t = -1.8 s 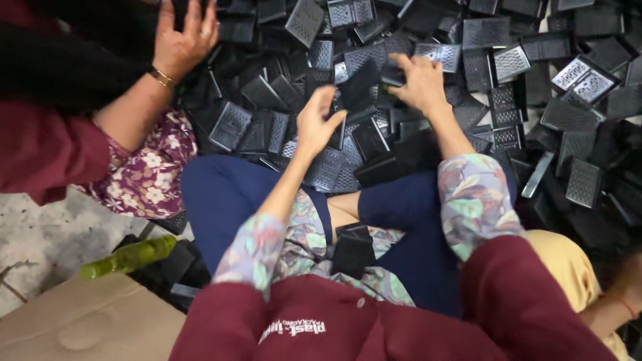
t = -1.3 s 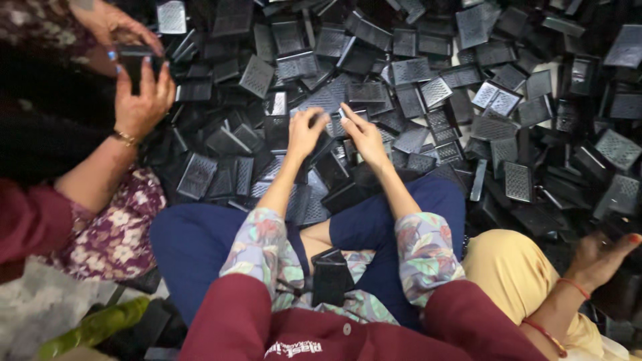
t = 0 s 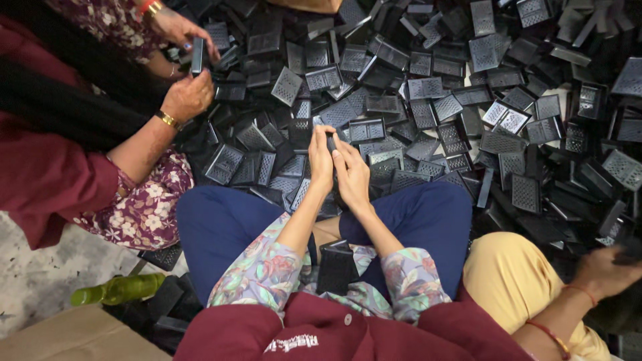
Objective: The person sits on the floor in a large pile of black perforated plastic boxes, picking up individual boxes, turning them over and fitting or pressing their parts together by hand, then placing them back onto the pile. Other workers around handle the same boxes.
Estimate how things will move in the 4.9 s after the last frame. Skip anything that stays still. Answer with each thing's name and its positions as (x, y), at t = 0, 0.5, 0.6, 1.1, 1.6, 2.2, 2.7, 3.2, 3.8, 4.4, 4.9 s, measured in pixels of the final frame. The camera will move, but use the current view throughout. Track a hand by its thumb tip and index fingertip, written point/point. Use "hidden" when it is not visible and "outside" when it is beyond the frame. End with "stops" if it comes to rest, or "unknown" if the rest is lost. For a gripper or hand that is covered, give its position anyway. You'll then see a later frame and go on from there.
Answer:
black plastic box half: (328, 142) (332, 143) (331, 141) (324, 152) (319, 163) (318, 160) (316, 161) (316, 163) (308, 164) (304, 173) (320, 174)
black perforated box lid: (332, 142) (335, 143) (333, 141) (327, 152) (324, 163) (322, 160) (321, 161) (319, 162) (310, 164) (306, 172) (320, 174)
left hand: (318, 129)/(333, 134) (320, 132)/(338, 134) (318, 130)/(335, 132) (319, 144)/(328, 141) (318, 138)/(317, 140) (304, 134)/(322, 136) (304, 138)/(323, 138) (304, 139)/(322, 141) (292, 148)/(311, 151) (272, 154)/(293, 158) (313, 246)/(313, 251)
right hand: (337, 152)/(337, 137) (338, 151)/(341, 136) (336, 152)/(340, 132) (329, 162)/(335, 141) (330, 161)/(329, 146) (328, 162)/(334, 142) (322, 167)/(325, 146) (323, 166)/(322, 147) (310, 175)/(315, 146) (311, 192)/(312, 164) (324, 182)/(325, 165)

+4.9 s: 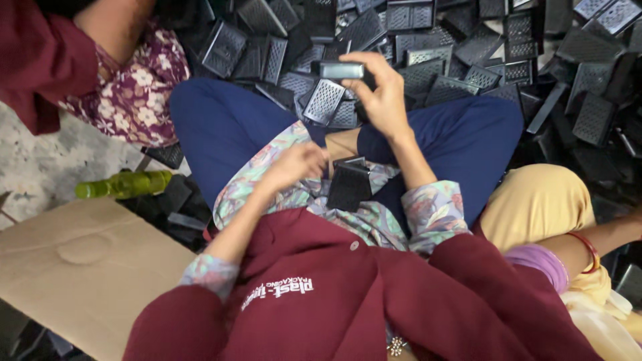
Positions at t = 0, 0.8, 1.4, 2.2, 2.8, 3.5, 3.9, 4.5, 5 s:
black plastic box half: (341, 70) (391, 48) (373, 93) hidden hidden hidden hidden hidden hidden
black perforated box lid: (341, 70) (396, 48) (375, 94) hidden hidden hidden hidden hidden hidden
assembled black plastic box: (349, 186) (380, 140) (340, 105) hidden hidden hidden hidden hidden hidden
black plastic box half: hidden hidden hidden hidden (365, 70) (323, 108) (322, 107) (337, 82) (334, 81)
black perforated box lid: hidden hidden hidden hidden hidden (369, 74) (368, 81) (362, 59) (343, 78)
left hand: (326, 155)/(325, 160) (386, 144)/(374, 129) (332, 77)/(350, 67) (309, 89)/(323, 84) (318, 95)/(327, 91) (302, 78)/(327, 78) (302, 75)/(329, 77) (315, 44)/(340, 47) (320, 43)/(336, 47)
right hand: (345, 81)/(349, 57) (403, 72)/(396, 43) (386, 92)/(370, 74) (317, 117)/(306, 101) (380, 95)/(385, 80) (383, 27)/(372, 11) (362, 54)/(367, 38) (370, 46)/(364, 44) (348, 75)/(347, 54)

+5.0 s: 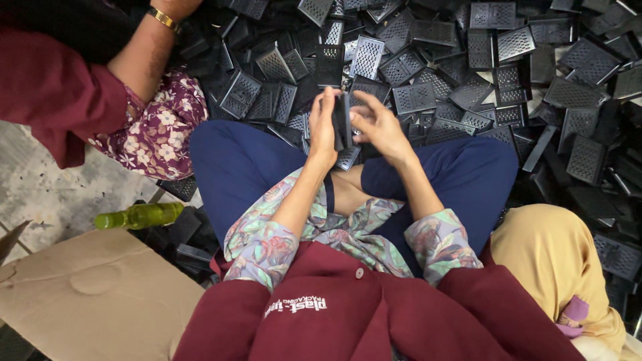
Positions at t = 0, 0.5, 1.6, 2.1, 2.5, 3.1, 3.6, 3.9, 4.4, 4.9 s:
black plastic box half: (338, 122) (330, 120) (325, 116) (324, 118) (324, 118) (328, 123) (331, 115) (348, 157) (362, 217) (361, 214)
black perforated box lid: (346, 120) (337, 120) (330, 114) (328, 116) (328, 117) (333, 122) (334, 115) (349, 157) (362, 217) (361, 214)
left hand: (326, 90)/(340, 93) (328, 92)/(330, 92) (305, 83)/(332, 78) (308, 84)/(331, 83) (308, 83)/(331, 82) (302, 93)/(326, 97) (303, 105)/(323, 105) (336, 135)/(342, 137) (380, 205)/(386, 182) unknown
right hand: (351, 117)/(350, 99) (346, 113)/(342, 96) (329, 125)/(337, 90) (331, 126)/(335, 94) (333, 126)/(334, 94) (326, 132)/(334, 92) (340, 125)/(345, 101) (381, 104)/(374, 93) (435, 96)/(435, 74) (419, 96)/(420, 81)

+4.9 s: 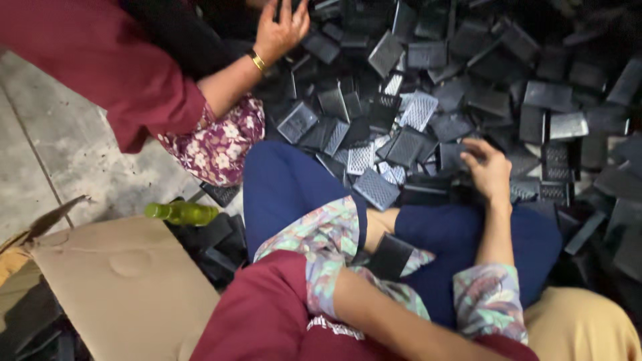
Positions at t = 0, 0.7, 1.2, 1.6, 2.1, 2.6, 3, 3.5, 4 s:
black plastic box half: hidden hidden (407, 156) (366, 190) (368, 193) (392, 193) (393, 189) (373, 177) (380, 170)
black perforated box lid: hidden hidden hidden (400, 142) (384, 183) (410, 168) (412, 167) (382, 174) (384, 169)
right hand: (463, 156)/(466, 142) (444, 173)/(449, 138) (432, 140)/(433, 134) (389, 141)/(410, 123) (379, 184)/(387, 170) (423, 163)/(412, 162) (427, 164)/(411, 162) (384, 179)/(392, 160) (393, 174)/(391, 159)

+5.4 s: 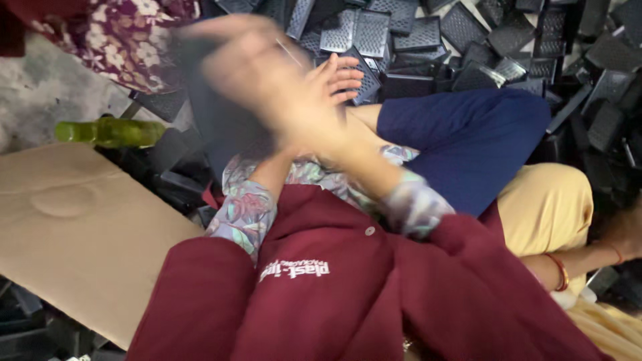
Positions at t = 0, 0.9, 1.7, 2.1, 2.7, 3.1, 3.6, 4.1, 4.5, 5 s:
black plastic box half: hidden outside (329, 80) (327, 92) (325, 81) (342, 89) (334, 81) (335, 78) (343, 87) (358, 152)
black perforated box lid: hidden hidden (434, 9) (356, 78) (331, 80) (346, 88) (338, 82) (338, 78) (345, 87) (358, 152)
left hand: (330, 55)/(352, 61) (319, 49)/(341, 50) (312, 34)/(342, 42) (321, 46)/(343, 53) (309, 43)/(333, 57) (327, 55)/(344, 67) (319, 46)/(343, 57) (353, 70)/(348, 56) (346, 76)/(348, 47) (372, 116)/(379, 102)
right hand: (242, 109)/(226, 65) (395, 23)/(400, 16) (418, 15)/(430, 4) (344, 75)/(355, 68) (328, 87)/(338, 65) (344, 82)/(347, 69) (326, 108)/(346, 66) (322, 119)/(347, 71) (360, 93)/(354, 79) (373, 65)/(384, 23)

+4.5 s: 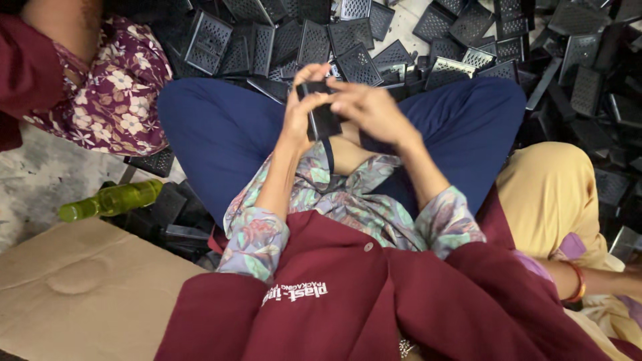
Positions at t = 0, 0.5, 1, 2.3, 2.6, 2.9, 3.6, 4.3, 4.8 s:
black plastic box half: (320, 108) (349, 166) (345, 179) hidden hidden hidden hidden hidden hidden
black perforated box lid: (322, 108) (349, 166) (345, 179) hidden hidden hidden hidden hidden hidden
black perforated box lid: hidden (349, 64) (376, 72) (338, 104) (349, 126) (358, 120) (420, 73) (398, 17) outside
left hand: (320, 98)/(317, 70) (355, 129)/(358, 114) (352, 137)/(359, 126) (321, 108)/(333, 99) (339, 139)/(356, 141) (329, 134)/(348, 136) (346, 138)/(359, 138) (347, 47)/(354, 47) outside
right hand: (337, 111)/(329, 99) (346, 80)/(347, 39) (369, 65)/(378, 48) (394, 92)/(375, 94) (354, 111)/(349, 109) (365, 105)/(360, 102) (444, 49)/(426, 48) outside outside

